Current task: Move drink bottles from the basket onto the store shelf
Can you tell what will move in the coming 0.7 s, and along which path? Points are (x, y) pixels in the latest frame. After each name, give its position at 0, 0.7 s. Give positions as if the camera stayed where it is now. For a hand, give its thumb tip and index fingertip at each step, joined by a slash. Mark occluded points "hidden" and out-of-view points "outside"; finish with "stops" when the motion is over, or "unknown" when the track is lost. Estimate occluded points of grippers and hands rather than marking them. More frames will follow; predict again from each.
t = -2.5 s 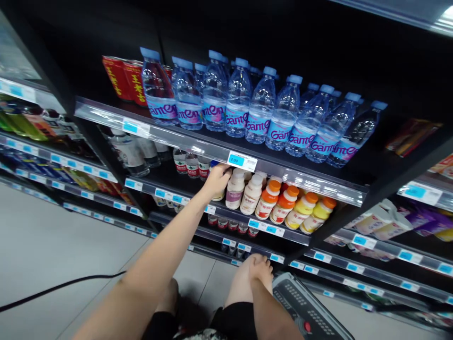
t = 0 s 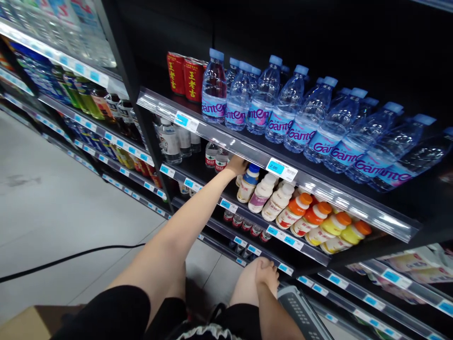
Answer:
left hand: (251, 160)/(252, 153) (241, 170)/(240, 159)

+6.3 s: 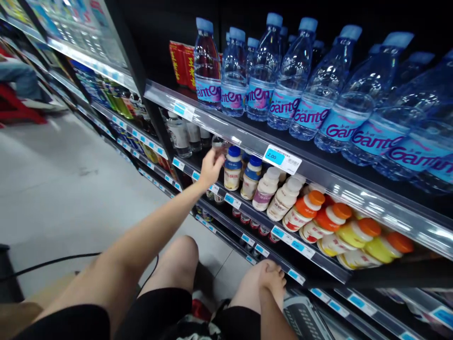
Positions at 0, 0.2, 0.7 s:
left hand: (228, 163)/(226, 154) (235, 183)/(228, 171) (235, 186)/(233, 173)

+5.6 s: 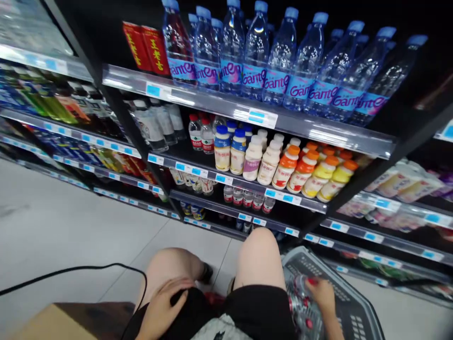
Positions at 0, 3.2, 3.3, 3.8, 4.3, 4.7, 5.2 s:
small red-capped water bottle: hidden (235, 268) (234, 269) (200, 225) (183, 147) (187, 141) (185, 140)
left hand: (187, 290)/(191, 284) (227, 267)/(239, 272) (238, 278)/(239, 283) (215, 234)/(205, 231) (199, 150)/(186, 147) (198, 155)/(184, 147) (198, 156)/(179, 144)

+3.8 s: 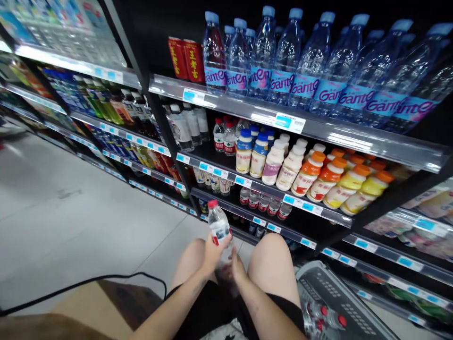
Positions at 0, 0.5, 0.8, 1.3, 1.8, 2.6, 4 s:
small red-capped water bottle: (219, 224) (208, 148) (212, 143) (209, 142) (209, 142) (216, 145) (214, 141)
left hand: (232, 235)/(223, 230) (223, 151)/(211, 148) (221, 156)/(208, 148) (220, 157)/(204, 146) (219, 155)/(203, 146) (222, 158)/(209, 147) (222, 155)/(208, 141)
right hand: (233, 246)/(225, 259) (215, 260)/(213, 273) (215, 264)/(214, 271) (217, 278)/(217, 275) stops

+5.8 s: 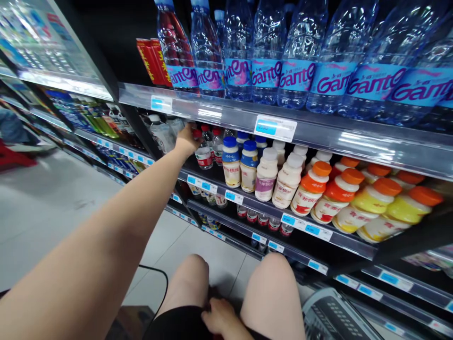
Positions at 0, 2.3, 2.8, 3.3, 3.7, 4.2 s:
small red-capped water bottle: hidden hidden hidden outside (319, 326) (231, 291)

